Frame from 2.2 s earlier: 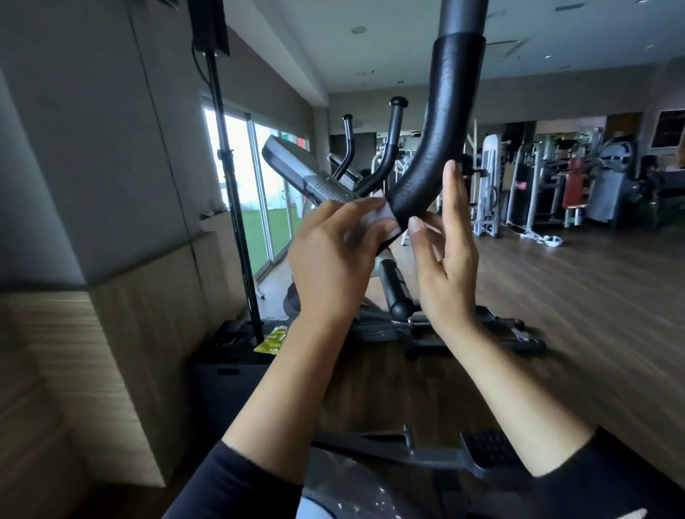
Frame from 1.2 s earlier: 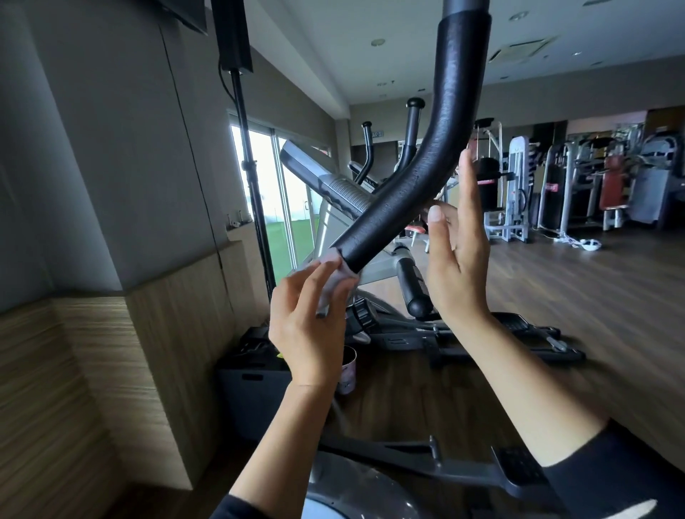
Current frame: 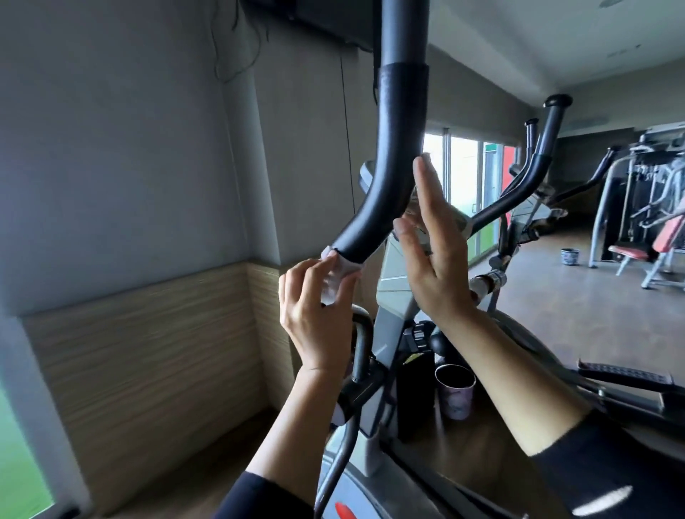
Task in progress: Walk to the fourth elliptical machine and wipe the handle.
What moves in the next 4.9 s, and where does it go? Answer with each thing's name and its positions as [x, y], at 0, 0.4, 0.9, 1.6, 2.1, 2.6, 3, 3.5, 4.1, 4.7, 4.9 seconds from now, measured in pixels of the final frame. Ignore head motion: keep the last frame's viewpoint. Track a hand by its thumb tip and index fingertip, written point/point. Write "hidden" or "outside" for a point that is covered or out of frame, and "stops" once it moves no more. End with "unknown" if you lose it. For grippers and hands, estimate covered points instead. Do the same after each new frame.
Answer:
small white wipe: [337, 272] [347, 257] [362, 238] [354, 246] [321, 285] [337, 274] [337, 273] [334, 279] [314, 276] [349, 229] [340, 242]
left hand: [353, 273]/[335, 260] [361, 260]/[342, 242] [375, 242]/[357, 218] [365, 249]/[350, 220] [340, 287]/[320, 265] [352, 275]/[335, 259] [353, 273]/[333, 254] [350, 279]/[332, 261] [319, 279]/[313, 254] [349, 230]/[352, 210] [341, 246]/[341, 225]
right hand: [399, 216]/[417, 167] [409, 202]/[415, 159] [411, 206]/[418, 161] [398, 220]/[415, 172] [371, 245]/[406, 194] [387, 233]/[409, 184] [386, 231]/[408, 183] [386, 233]/[411, 184] [369, 247]/[409, 193] [385, 223]/[412, 179] [381, 227]/[407, 179]

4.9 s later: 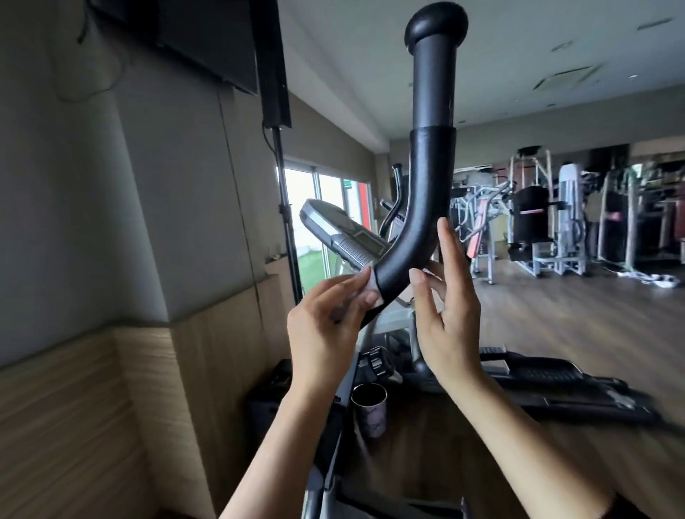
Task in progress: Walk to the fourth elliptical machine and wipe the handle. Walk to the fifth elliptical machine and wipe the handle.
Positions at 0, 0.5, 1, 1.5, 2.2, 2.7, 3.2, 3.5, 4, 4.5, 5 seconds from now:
small white wipe: [370, 287] [362, 293] [318, 345] [391, 477] outside outside outside hidden outside outside outside
left hand: [372, 291]/[366, 269] [357, 291]/[358, 270] [321, 345]/[317, 326] [394, 475]/[394, 460] outside outside unknown
right hand: [417, 268]/[442, 223] [411, 281]/[438, 231] [370, 365]/[371, 341] [445, 500]/[450, 478] outside outside unknown

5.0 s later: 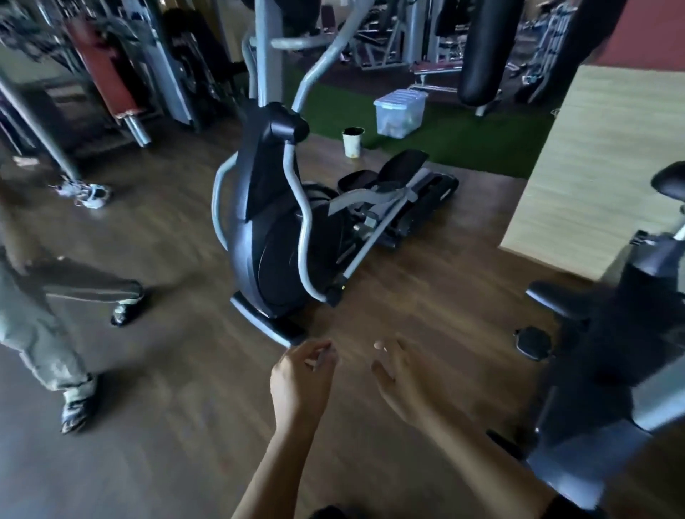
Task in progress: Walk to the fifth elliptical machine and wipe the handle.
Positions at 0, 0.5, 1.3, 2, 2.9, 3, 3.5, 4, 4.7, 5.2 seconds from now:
small white wipe: [324, 354] [348, 175] [381, 2] outside outside outside outside outside outside outside
left hand: [335, 349]/[335, 343] [351, 173]/[353, 170] [382, 1]/outside outside outside outside outside outside outside outside
right hand: [374, 358]/[375, 337] [372, 180]/[375, 177] outside outside outside outside outside outside outside outside

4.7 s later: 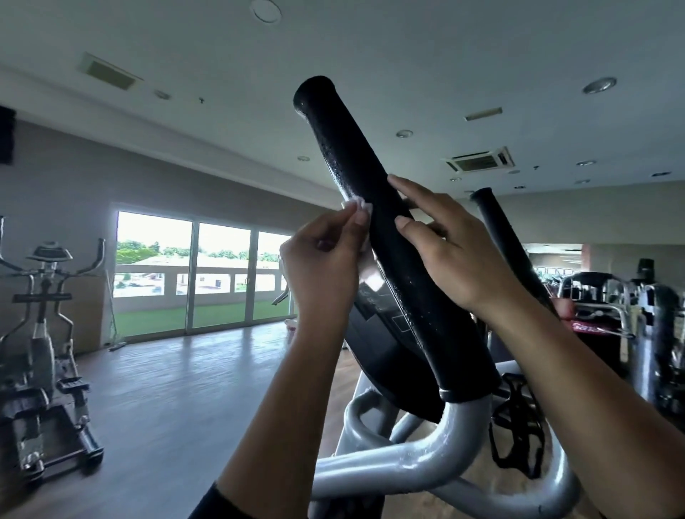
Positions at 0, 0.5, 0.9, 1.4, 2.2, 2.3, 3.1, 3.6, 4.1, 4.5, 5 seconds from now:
small white wipe: [362, 217] [355, 200] [348, 190] [327, 159] [322, 151] [326, 155] [315, 132] [319, 142] [353, 197] [363, 207] [386, 251]
left hand: [363, 213]/[359, 208] [354, 187]/[350, 184] [345, 182]/[340, 175] [324, 137]/[319, 135] [320, 129]/[314, 127] [330, 134]/[325, 135] [317, 109]/[313, 111] [323, 118]/[320, 121] [355, 194]/[350, 185] [367, 207]/[364, 200] [393, 245]/[383, 234]
right hand: [396, 215]/[387, 168] [384, 188]/[371, 145] [373, 183]/[364, 140] [366, 166]/[355, 124] [363, 159]/[352, 119] [363, 159]/[354, 118] [361, 148]/[348, 110] [363, 156]/[355, 118] [388, 197]/[376, 156] [406, 227]/[395, 180] [423, 256]/[409, 207]

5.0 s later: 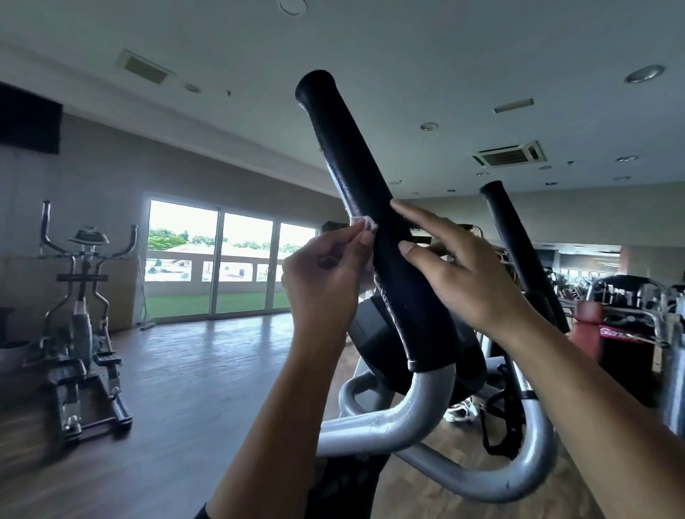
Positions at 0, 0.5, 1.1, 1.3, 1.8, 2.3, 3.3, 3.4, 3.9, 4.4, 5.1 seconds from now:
small white wipe: [366, 235] [376, 272] [390, 288] [403, 316] [405, 323] [383, 297] [356, 236] [348, 225] [338, 196] [335, 188] [318, 159]
left hand: [372, 230]/[365, 220] [378, 252]/[375, 248] [396, 285]/[395, 280] [406, 323]/[407, 318] [410, 332]/[408, 323] [382, 297]/[381, 293] [352, 226]/[346, 214] [343, 207]/[333, 197] [329, 180]/[325, 176] [326, 164]/[325, 162] [310, 136]/[306, 135]
right hand: [400, 241]/[388, 195] [409, 255]/[397, 209] [421, 282]/[407, 234] [421, 284]/[408, 237] [434, 309]/[422, 257] [408, 267]/[403, 219] [371, 207]/[362, 160] [369, 199]/[361, 155] [356, 184]/[347, 140] [348, 169]/[341, 124] [341, 157]/[335, 114]

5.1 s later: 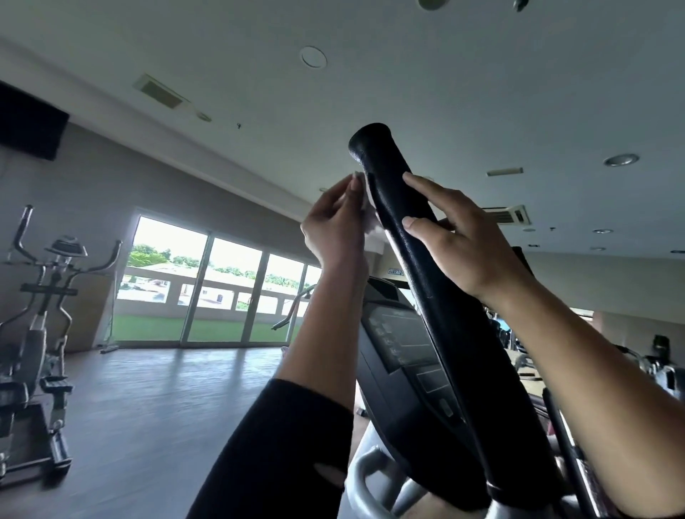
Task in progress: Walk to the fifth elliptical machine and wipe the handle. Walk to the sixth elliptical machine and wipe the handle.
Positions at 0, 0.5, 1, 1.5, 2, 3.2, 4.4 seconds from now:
small white wipe: [368, 210] [382, 233] [442, 348] [500, 442] outside hidden hidden
left hand: [364, 186]/[357, 184] [384, 213]/[378, 211] [449, 345]/[438, 336] [501, 449]/[514, 443] outside unknown
right hand: [407, 215]/[403, 169] [437, 263]/[431, 212] [516, 397]/[501, 328] [551, 483]/[539, 402] outside unknown

